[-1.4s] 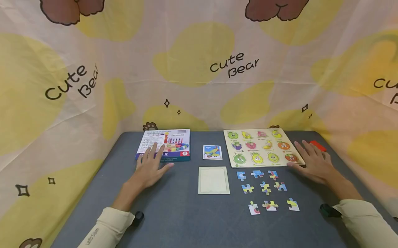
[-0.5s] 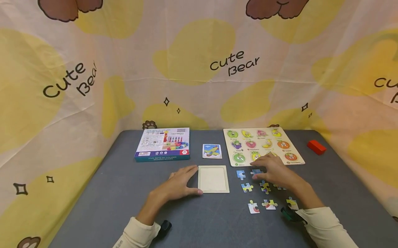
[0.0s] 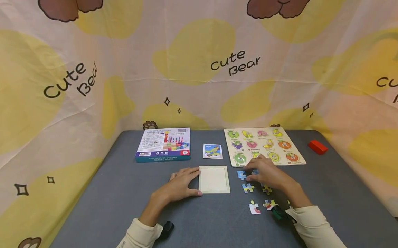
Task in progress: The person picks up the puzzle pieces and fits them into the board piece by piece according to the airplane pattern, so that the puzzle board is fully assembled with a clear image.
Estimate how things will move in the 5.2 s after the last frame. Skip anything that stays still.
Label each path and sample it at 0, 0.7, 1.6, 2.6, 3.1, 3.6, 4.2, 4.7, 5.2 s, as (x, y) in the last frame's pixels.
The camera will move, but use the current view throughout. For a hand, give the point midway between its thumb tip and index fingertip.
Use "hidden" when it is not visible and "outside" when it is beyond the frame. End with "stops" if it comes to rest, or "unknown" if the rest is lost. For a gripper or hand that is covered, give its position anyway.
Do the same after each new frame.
blue corner puzzle piece: (241, 175) (241, 175) (235, 175) (209, 173) (206, 172) stops
right hand: (242, 175) (241, 176) (236, 177) (209, 173) (206, 173) (204, 172) (205, 171) (220, 170) (240, 170)

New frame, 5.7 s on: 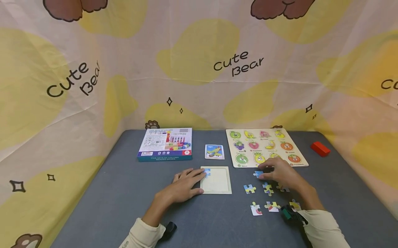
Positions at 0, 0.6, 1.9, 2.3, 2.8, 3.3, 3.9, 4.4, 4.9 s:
blue edge puzzle piece: (258, 174) (259, 174) (254, 173) (241, 172) (225, 171) (216, 172) stops
right hand: (256, 174) (258, 176) (253, 175) (241, 174) (225, 173) (216, 173) (213, 174) stops

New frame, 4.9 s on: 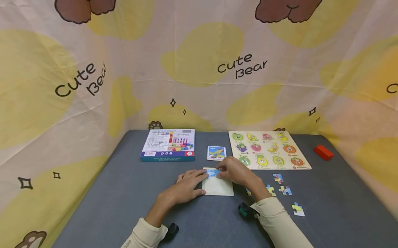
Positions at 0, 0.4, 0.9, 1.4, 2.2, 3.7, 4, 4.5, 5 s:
blue and red airplane tail puzzle piece: (278, 178) (278, 178) (278, 178) (278, 178) (278, 178) (278, 178) (272, 175) (256, 174) (239, 173)
right hand: (214, 173) (215, 173) (218, 172) (242, 173) (270, 174) (277, 181) (271, 178) (255, 178) (238, 175)

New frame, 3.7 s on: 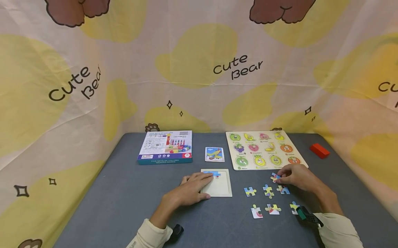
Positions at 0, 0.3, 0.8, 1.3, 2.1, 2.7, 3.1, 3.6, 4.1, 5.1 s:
blue and red airplane tail puzzle piece: (275, 178) (270, 175) (254, 174) (236, 173) (223, 175) stops
right hand: (275, 181) (269, 178) (253, 178) (236, 175) (222, 176) (220, 176) (220, 176) (218, 176) (220, 176) (221, 175)

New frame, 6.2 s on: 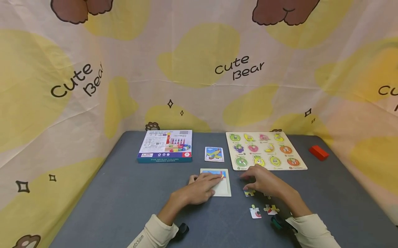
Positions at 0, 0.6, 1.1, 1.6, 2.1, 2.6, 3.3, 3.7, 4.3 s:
blue and yellow edge puzzle piece: (249, 192) (249, 191) (248, 192) (249, 191) (249, 191) (240, 187) (216, 183) (209, 182) (207, 182)
left hand: (217, 184) (216, 185) (213, 185) (203, 186) stops
right hand: (239, 185) (248, 193) (248, 194) (247, 194) (248, 194) (240, 189) (217, 185) (210, 184) (206, 183)

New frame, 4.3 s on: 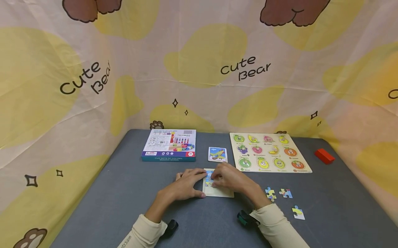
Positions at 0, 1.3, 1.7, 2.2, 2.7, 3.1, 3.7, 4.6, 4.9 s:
yellow and blue four-tab puzzle piece: (271, 193) (271, 193) (271, 193) (271, 193) (271, 193) (271, 194) (271, 193) (266, 190) (258, 187)
right hand: (209, 183) (209, 182) (216, 182) (236, 184) (259, 190) (268, 195) (270, 197) (265, 194) (258, 190)

